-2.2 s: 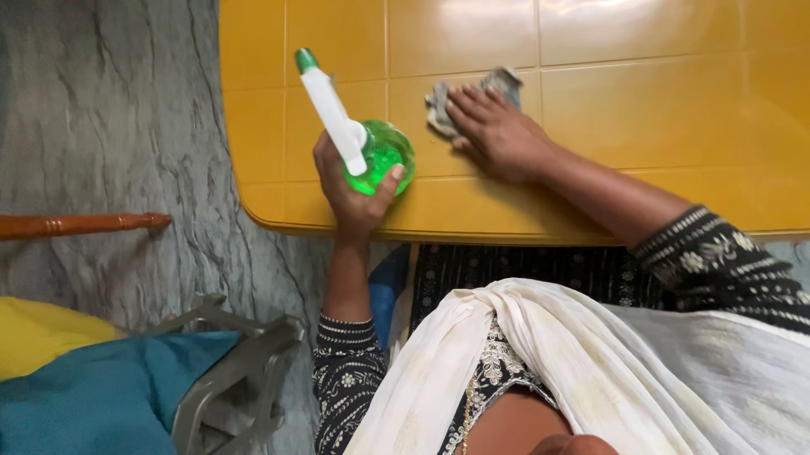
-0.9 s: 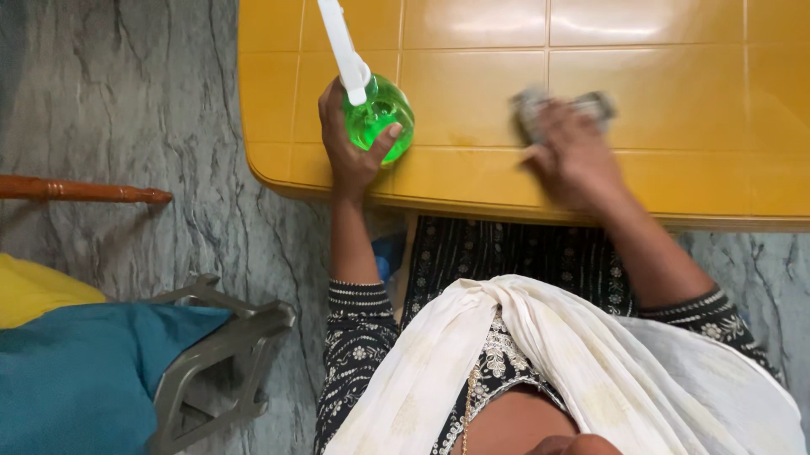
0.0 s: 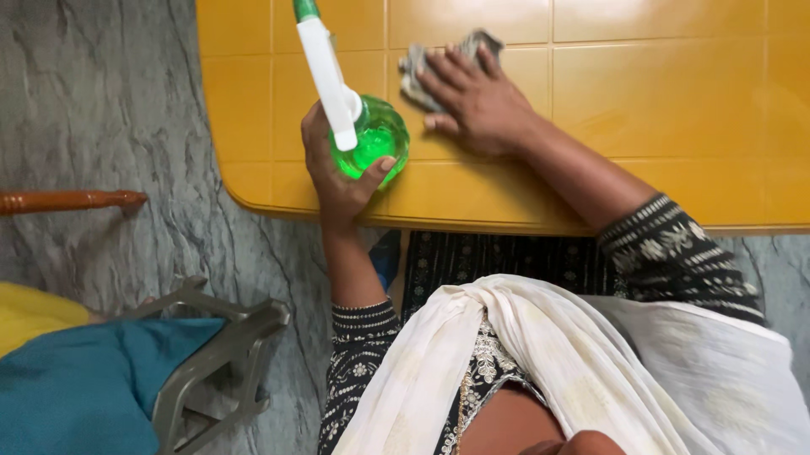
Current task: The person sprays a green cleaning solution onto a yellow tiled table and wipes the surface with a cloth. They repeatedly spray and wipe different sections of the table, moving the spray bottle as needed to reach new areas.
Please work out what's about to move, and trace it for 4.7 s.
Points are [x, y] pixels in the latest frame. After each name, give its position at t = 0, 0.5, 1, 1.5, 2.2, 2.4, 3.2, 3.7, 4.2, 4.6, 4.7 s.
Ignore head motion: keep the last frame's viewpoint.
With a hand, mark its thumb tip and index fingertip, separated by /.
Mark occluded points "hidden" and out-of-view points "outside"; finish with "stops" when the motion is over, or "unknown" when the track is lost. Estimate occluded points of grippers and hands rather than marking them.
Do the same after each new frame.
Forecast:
green spray bottle: [362, 126] [360, 124] [355, 109] [371, 110] [369, 93] [366, 101] [366, 128] [359, 139] [357, 135] [364, 143] [367, 143]
grey cleaning cloth: [448, 72] [696, 21] [607, 81] [475, 15] [807, 26] [753, 61] [419, 50] outside [785, 14] [522, 87] [473, 96]
left hand: [392, 155]/[332, 101] [387, 149]/[328, 95] [381, 131]/[322, 78] [392, 140]/[339, 79] [392, 123]/[340, 65] [387, 126]/[331, 68] [392, 158]/[335, 102] [387, 173]/[326, 112] [383, 166]/[329, 107] [390, 174]/[336, 115] [392, 175]/[336, 116]
right hand: [426, 122]/[422, 68] [656, 30]/outside [543, 127]/[571, 59] [442, 58]/[447, 0] [723, 29]/outside [669, 70]/[735, 22] [408, 95]/[396, 49] outside [700, 51]/outside [506, 136]/[503, 78] [470, 142]/[454, 94]

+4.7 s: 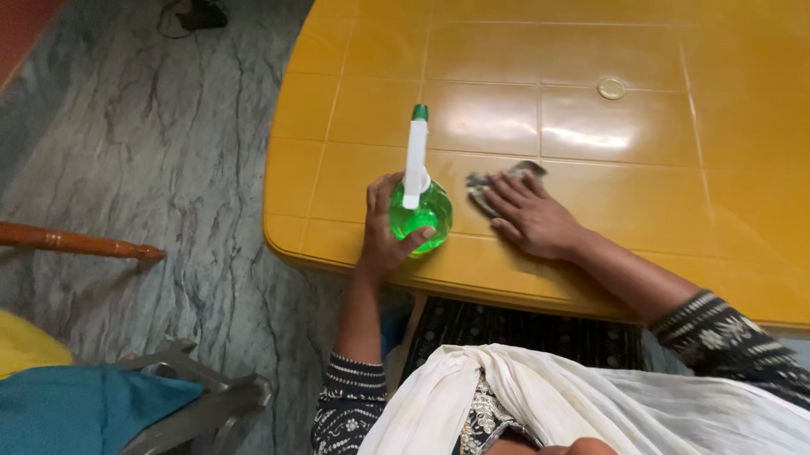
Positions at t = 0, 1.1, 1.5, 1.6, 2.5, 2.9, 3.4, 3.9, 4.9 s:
green spray bottle: [420, 200] [416, 202] [413, 198] [414, 200] [392, 208] [392, 203] [387, 199] [391, 194] [415, 206]
grey cleaning cloth: [504, 188] [581, 97] [653, 170] [650, 205] [505, 141] [581, 128] [447, 200] [567, 117] [464, 145]
left hand: [434, 229]/[401, 175] [430, 239]/[397, 180] [428, 234]/[395, 177] [427, 235]/[395, 177] [418, 238]/[353, 196] [418, 225]/[364, 189] [412, 221]/[359, 187] [411, 221]/[365, 182] [419, 240]/[393, 183]
right hand: [496, 222]/[489, 185] [532, 109]/[568, 77] [595, 195]/[637, 155] [594, 232]/[631, 187] [473, 173]/[485, 128] [527, 154]/[553, 116] [421, 267]/[423, 199] [517, 140]/[548, 98] [453, 171]/[450, 143]

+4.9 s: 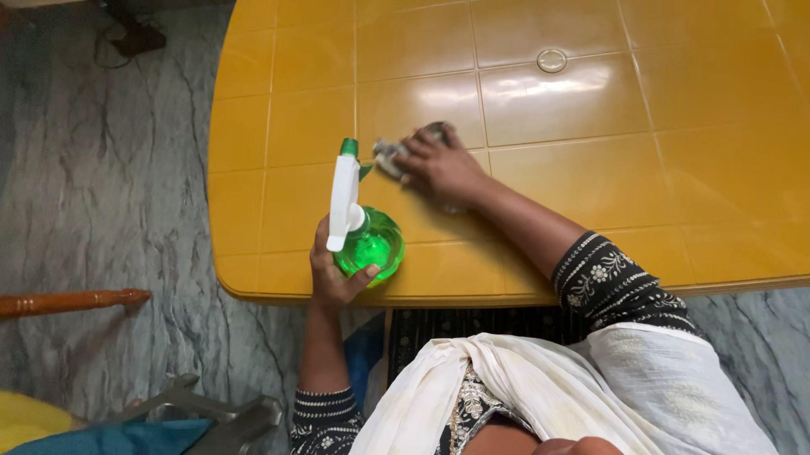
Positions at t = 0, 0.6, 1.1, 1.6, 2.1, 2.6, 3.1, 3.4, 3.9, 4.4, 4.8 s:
green spray bottle: [363, 233] [388, 219] [382, 221] [383, 222] [369, 224] [379, 211] [371, 199] [390, 199] [404, 220] [410, 218] [415, 215]
grey cleaning cloth: [411, 153] [615, 93] [439, 148] [484, 119] [536, 92] [471, 124] [438, 132] [564, 76] [575, 114] [489, 148] [595, 74]
left hand: [377, 265]/[340, 210] [388, 255]/[359, 207] [370, 250]/[347, 211] [349, 252]/[340, 180] [304, 159]/[408, 155] [329, 209]/[412, 141] [350, 227]/[404, 144] [375, 220]/[419, 134] [409, 227]/[433, 144] [411, 229]/[436, 147] [417, 225]/[438, 142]
right hand: [406, 182]/[398, 153] [587, 74]/[612, 53] [429, 174]/[418, 149] [461, 126]/[463, 101] [509, 87]/[531, 67] [449, 134]/[446, 114] [428, 157]/[415, 127] [549, 84]/[559, 62] [555, 125]/[561, 113] [469, 176]/[460, 141] [562, 71]/[580, 43]

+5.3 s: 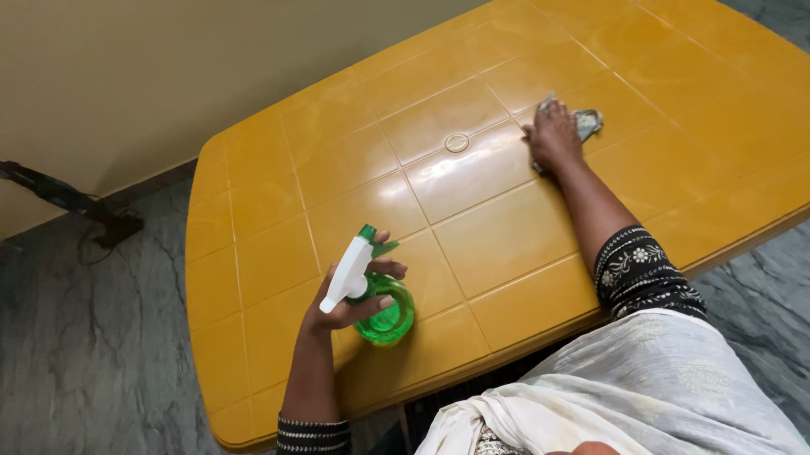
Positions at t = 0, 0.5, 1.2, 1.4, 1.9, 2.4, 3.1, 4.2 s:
green spray bottle: [375, 298] [367, 319] [377, 285] [393, 275] [409, 275] [410, 270] [419, 264] [426, 265]
grey cleaning cloth: [562, 128] [417, 251] [522, 127] [579, 112] [540, 179] [522, 230] [773, 134] [537, 121]
left hand: [388, 302]/[387, 254] [375, 317]/[377, 300] [385, 291]/[382, 241] [403, 281]/[402, 238] [421, 273]/[420, 244] [418, 269]/[416, 238] [429, 257]/[424, 232] [437, 264]/[424, 228]
right hand: [520, 128]/[535, 108] [417, 287]/[387, 265] [499, 132]/[505, 107] [547, 111]/[557, 88] [503, 210]/[514, 171] [498, 271]/[497, 226] [700, 118]/[749, 100] [498, 148]/[510, 107]

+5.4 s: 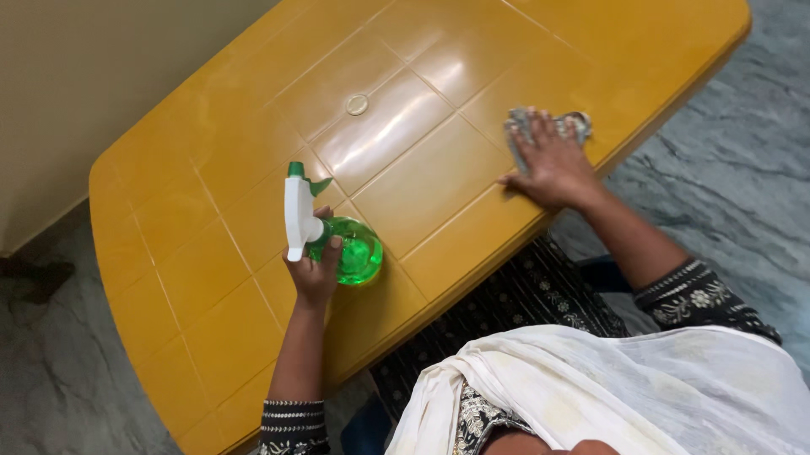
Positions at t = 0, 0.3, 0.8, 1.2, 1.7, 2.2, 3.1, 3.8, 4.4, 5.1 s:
green spray bottle: [338, 243] [348, 234] [355, 215] [376, 201] [372, 204] [370, 202] [383, 173] [375, 180] [361, 178] [369, 168]
grey cleaning cloth: [544, 134] [541, 138] [602, 54] [574, 32] [449, 159] [467, 143] [445, 49] [460, 164] [422, 117] [402, 70]
left hand: [339, 236]/[323, 213] [346, 225]/[336, 208] [356, 217]/[343, 190] [372, 205]/[362, 175] [369, 208]/[355, 178] [376, 211]/[351, 173] [396, 204]/[349, 165] [402, 214]/[341, 172] [388, 205]/[332, 169] [409, 200]/[328, 168]
right hand: [503, 174]/[516, 121] [489, 175]/[512, 123] [538, 76]/[573, 26] [508, 57]/[541, 11] [433, 218]/[419, 161] [447, 192]/[434, 146] [406, 90]/[414, 40] [436, 220]/[427, 169] [401, 158]/[389, 127] [368, 115]/[368, 72]

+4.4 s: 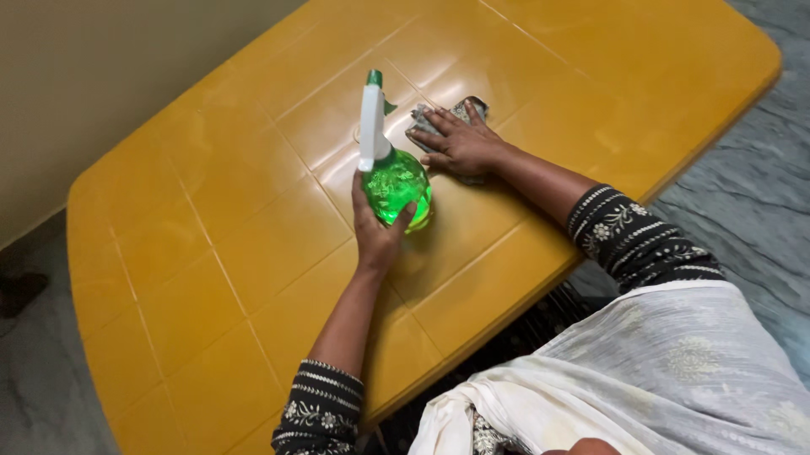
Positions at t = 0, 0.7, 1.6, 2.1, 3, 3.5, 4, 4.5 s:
green spray bottle: [390, 176] [398, 167] [398, 189] [393, 188] [377, 182] [387, 183] [388, 192] [399, 176]
grey cleaning cloth: [447, 125] [430, 79] [469, 197] [450, 158] [423, 101] [450, 122] [509, 214] [524, 167]
left hand: [415, 204]/[361, 166] [435, 201]/[358, 164] [431, 216]/[361, 184] [423, 212]/[358, 184] [410, 194]/[341, 182] [425, 196]/[349, 186] [430, 207]/[351, 198] [436, 198]/[364, 174]
right hand: [424, 162]/[413, 132] [394, 119]/[396, 79] [442, 248]/[439, 194] [446, 215]/[419, 165] [382, 114]/[399, 82] [413, 146]/[428, 100] [484, 252]/[486, 193] [485, 190]/[496, 136]

